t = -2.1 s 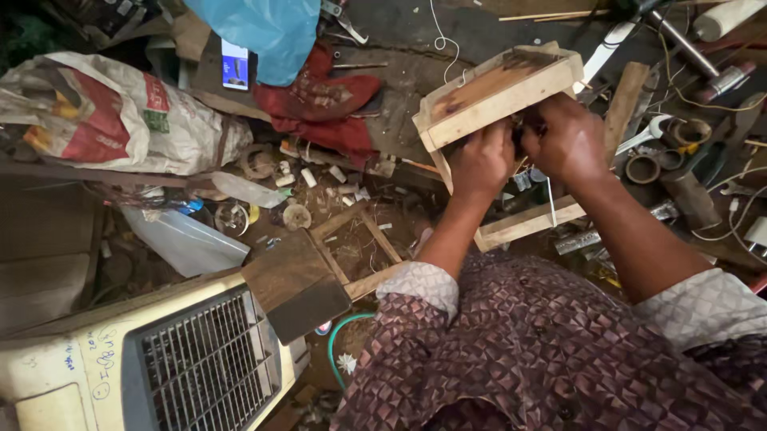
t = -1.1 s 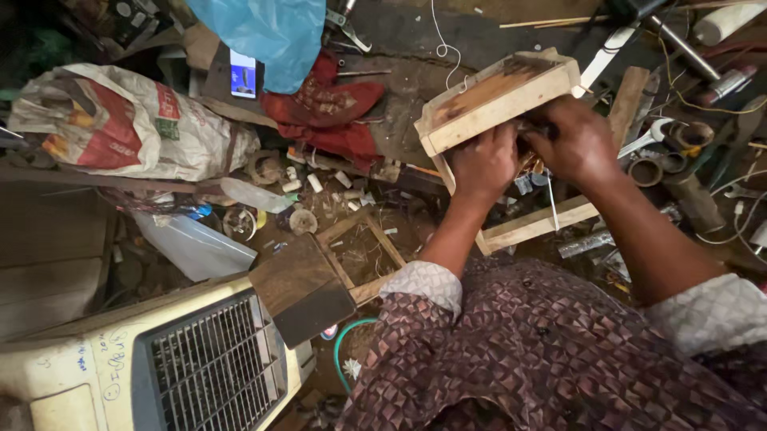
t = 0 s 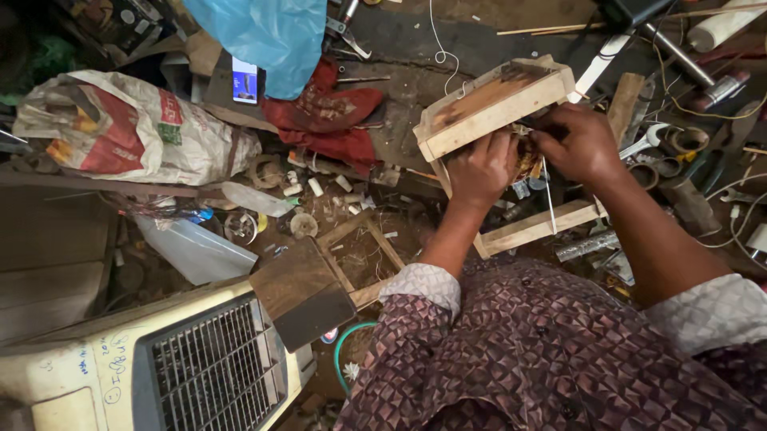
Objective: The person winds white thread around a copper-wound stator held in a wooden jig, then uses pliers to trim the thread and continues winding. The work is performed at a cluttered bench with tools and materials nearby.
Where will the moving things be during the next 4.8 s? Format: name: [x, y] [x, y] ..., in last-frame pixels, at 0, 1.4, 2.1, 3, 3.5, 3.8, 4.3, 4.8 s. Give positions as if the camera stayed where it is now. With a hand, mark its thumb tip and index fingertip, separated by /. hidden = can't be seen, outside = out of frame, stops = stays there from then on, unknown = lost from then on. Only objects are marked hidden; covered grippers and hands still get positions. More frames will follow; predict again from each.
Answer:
copper-wound stator: [524, 158] [519, 156] [520, 160] [536, 166] [541, 171] [548, 173] [543, 178] [559, 189]
length of white thread: [549, 196] [548, 196] [546, 189] [583, 192] [573, 177] [580, 176] [604, 210] [618, 208]
left hand: [512, 136]/[506, 133] [504, 148]/[502, 130] [499, 154]/[494, 147] [535, 160]/[537, 151] [534, 169]/[533, 166] [540, 170]/[539, 158] [537, 173]/[535, 171] [557, 182]/[558, 170]
right hand: [535, 138]/[541, 125] [523, 134]/[520, 116] [522, 129]/[524, 110] [568, 154]/[572, 156] [614, 76]/[615, 88] [628, 70]/[628, 81] [573, 173]/[602, 162] [603, 153]/[610, 138]

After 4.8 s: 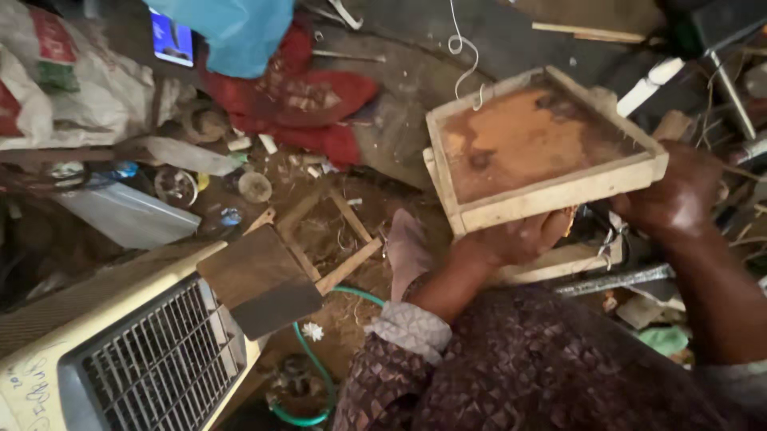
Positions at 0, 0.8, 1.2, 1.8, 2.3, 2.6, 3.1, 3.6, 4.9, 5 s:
copper-wound stator: [563, 220] [521, 157] [517, 165] [511, 163] [507, 175] [506, 182] [498, 168] [497, 168] hidden hidden
length of white thread: [611, 237] [514, 180] [545, 192] [482, 202] [482, 208] [492, 171] [492, 169] [486, 164] hidden hidden
left hand: [562, 213]/[565, 198] [511, 157]/[505, 152] [506, 154]/[503, 158] [490, 145]/[490, 131] [486, 162]/[483, 151] [480, 172]/[475, 166] [493, 175]/[487, 185] [479, 180]/[478, 187] [597, 165]/[577, 148] [586, 206]/[562, 188]
right hand: [607, 175]/[619, 160] [516, 208]/[513, 187] [543, 211]/[547, 200] [498, 161]/[511, 154] [502, 163]/[509, 156] [520, 172]/[529, 167] [492, 159]/[513, 156] [502, 169]/[511, 170] [470, 152]/[478, 149] [474, 163]/[484, 155]

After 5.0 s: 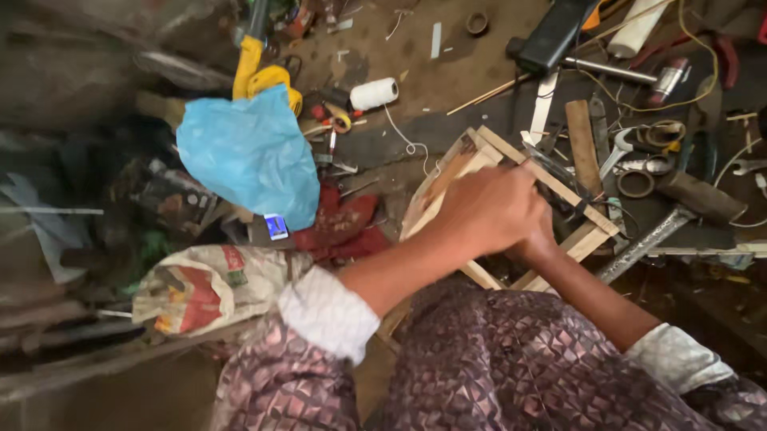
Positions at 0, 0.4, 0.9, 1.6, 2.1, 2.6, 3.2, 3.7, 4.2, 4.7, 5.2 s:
copper-wound stator: hidden [491, 214] [491, 208] [497, 200] [492, 209] [499, 202] [504, 201] stops
length of white thread: hidden [476, 219] [471, 205] [486, 211] [470, 226] [490, 188] [492, 190] [494, 191] stops
left hand: [537, 197]/[518, 194] [463, 265]/[454, 256] [468, 233]/[465, 200] [475, 193]/[479, 205] [463, 263]/[452, 249] [484, 201]/[480, 189] [498, 193]/[501, 185] [494, 193]/[491, 187] stops
right hand: [487, 213]/[490, 204] [492, 212]/[494, 208] [488, 211]/[488, 206] [481, 223]/[496, 218] [501, 203]/[501, 197] [506, 196]/[504, 190] [512, 199]/[507, 193] [513, 196]/[506, 187] [506, 194]/[492, 185] [514, 186]/[514, 178] [507, 197]/[512, 187]

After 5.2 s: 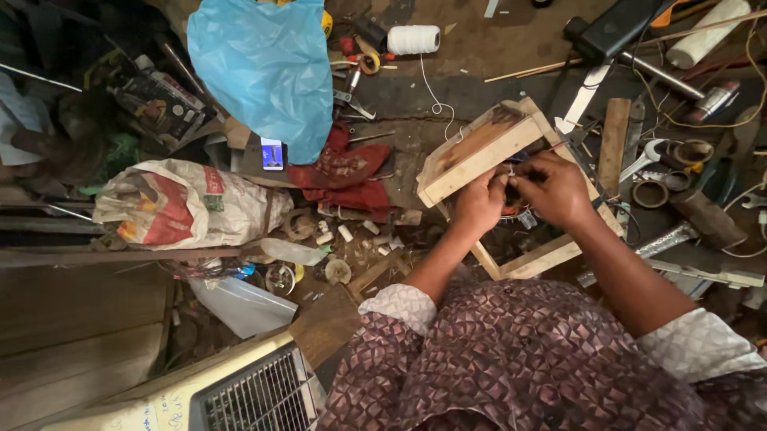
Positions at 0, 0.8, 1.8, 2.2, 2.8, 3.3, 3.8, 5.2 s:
length of white thread: [509, 175] [505, 189] [510, 200] [512, 205] [521, 189] stops
long dark metal snips: [587, 163] [587, 163] [587, 163] [587, 163] [607, 189] [611, 183] [623, 175] [601, 269]
left hand: [504, 177]/[504, 168] [503, 212]/[502, 216] [500, 187]/[494, 179] [498, 182]/[503, 173] [468, 212]/[466, 195] [492, 221]/[491, 206] [497, 229]/[496, 214] [642, 250]/[616, 264]
right hand: [516, 181]/[522, 173] [525, 167]/[533, 156] [478, 206]/[476, 199] [529, 231]/[541, 212] [636, 221]/[634, 204] [629, 213]/[641, 195] [658, 185]/[657, 183] [614, 312]/[629, 272]

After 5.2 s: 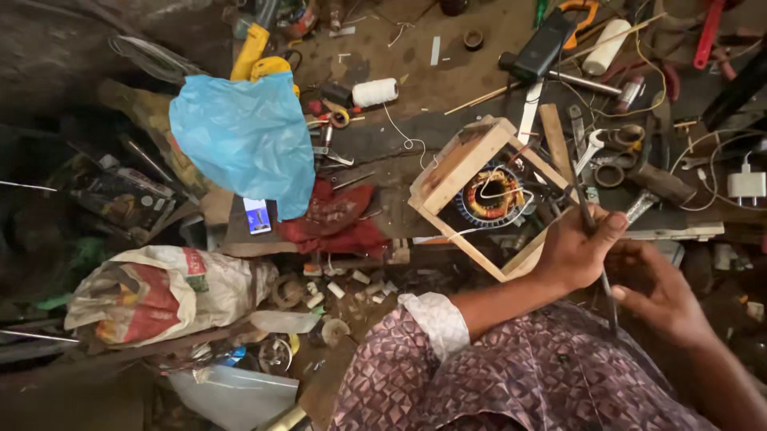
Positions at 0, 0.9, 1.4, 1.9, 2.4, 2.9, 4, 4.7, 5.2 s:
length of white thread: [503, 193] [497, 198] [483, 191] [477, 205] stops
long dark metal snips: [594, 245] [570, 237] [549, 240] [534, 234] stops
left hand: [621, 222]/[603, 243] [478, 193]/[466, 181] [472, 200]/[472, 198] [472, 201]/[473, 205] [473, 205]/[472, 209] [475, 209]/[474, 212] stops
right hand: [616, 290]/[615, 251] [595, 279]/[594, 265] [586, 256]/[584, 270] [559, 243]/[559, 260] [562, 243]/[568, 264] [560, 238]/[569, 259] [563, 233]/[570, 257] [561, 234]/[564, 259] [559, 232]/[561, 258]

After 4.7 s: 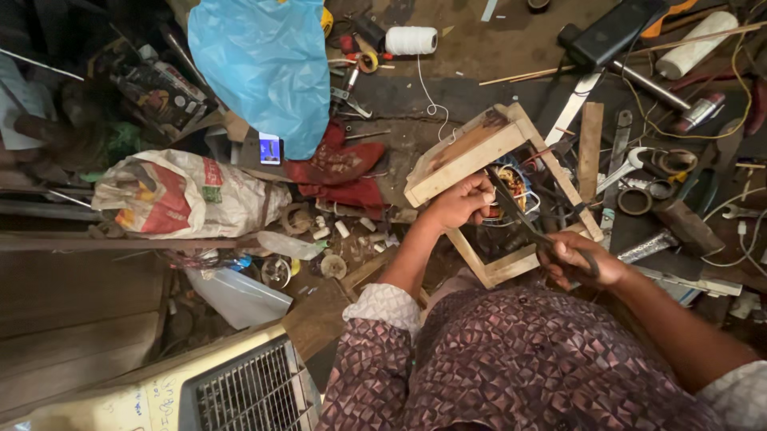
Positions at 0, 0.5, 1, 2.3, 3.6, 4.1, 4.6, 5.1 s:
length of white thread: [491, 195] [491, 193] [491, 194] [490, 195] [488, 206] [488, 200] [481, 209] [496, 227]
long dark metal snips: [538, 235] [539, 235] [544, 239] [551, 231] [546, 225] [553, 235] [544, 223] [595, 226]
left hand: [491, 197]/[490, 198] [491, 194]/[490, 196] [489, 195]/[488, 198] [488, 201]/[486, 206] [491, 208]/[491, 210] [482, 210]/[480, 208] [475, 205]/[477, 208] [472, 250]/[473, 246]
right hand: [563, 244]/[559, 268] [562, 241]/[557, 266] [562, 250]/[569, 272] [583, 251]/[577, 270] [573, 231]/[576, 257] [586, 248]/[580, 270] [569, 237]/[581, 253] [607, 252]/[606, 252]

